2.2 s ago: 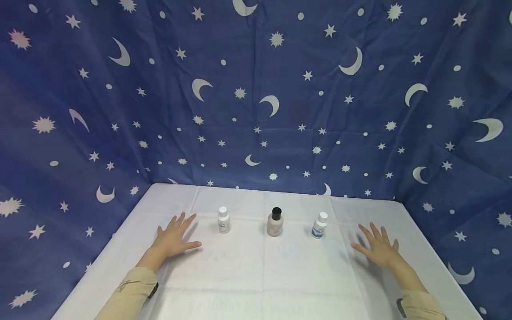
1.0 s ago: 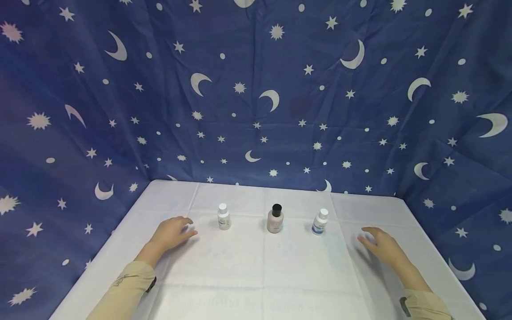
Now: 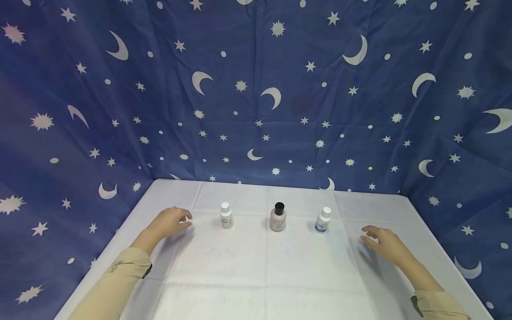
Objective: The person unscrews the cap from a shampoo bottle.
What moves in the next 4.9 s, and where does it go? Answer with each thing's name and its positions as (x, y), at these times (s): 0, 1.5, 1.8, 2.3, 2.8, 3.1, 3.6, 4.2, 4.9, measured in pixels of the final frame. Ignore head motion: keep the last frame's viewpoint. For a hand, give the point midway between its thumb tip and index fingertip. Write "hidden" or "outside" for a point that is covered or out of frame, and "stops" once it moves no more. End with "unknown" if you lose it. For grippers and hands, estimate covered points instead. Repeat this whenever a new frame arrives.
left hand: (190, 222) (199, 206) (204, 205) (212, 204) (217, 200) (221, 202) (226, 206) stops
right hand: (360, 235) (315, 241) (302, 243) (282, 242) (266, 238) (256, 237) (248, 232) (239, 223) (233, 219)

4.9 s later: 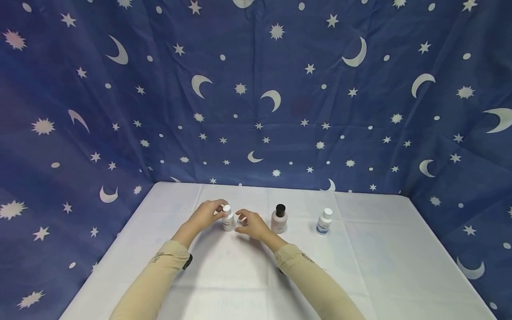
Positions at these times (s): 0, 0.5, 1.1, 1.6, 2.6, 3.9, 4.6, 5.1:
small white bottle with pale label: (228, 222) (228, 222) (228, 222) (228, 221) (238, 225) (257, 243) (260, 245) (262, 243)
white screw cap: (226, 209) (226, 209) (226, 209) (225, 208) (230, 213) (247, 233) (251, 237) (252, 234)
left hand: (228, 210) (227, 210) (226, 211) (226, 211) (232, 216) (251, 234) (255, 238) (257, 236)
right hand: (234, 221) (231, 222) (228, 222) (226, 221) (236, 225) (255, 244) (257, 246) (259, 244)

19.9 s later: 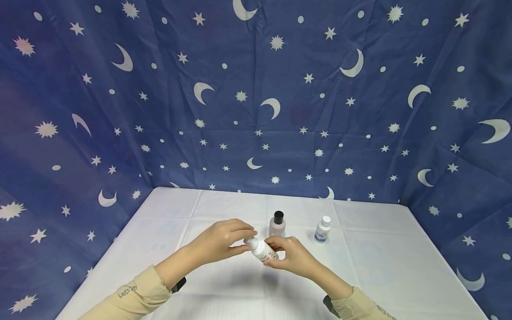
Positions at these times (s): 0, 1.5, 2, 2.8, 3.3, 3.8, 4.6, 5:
small white bottle with pale label: (264, 252) (265, 251) (265, 252) (263, 251) (260, 249) (256, 245) (238, 238) (230, 232)
white screw cap: (251, 243) (251, 241) (250, 242) (242, 234) (235, 235) (226, 236) (215, 245) (213, 253)
left hand: (252, 241) (254, 243) (252, 243) (244, 233) (237, 236) (228, 238) (217, 246) (215, 255)
right hand: (262, 255) (263, 254) (263, 255) (262, 254) (259, 251) (252, 247) (235, 240) (227, 234)

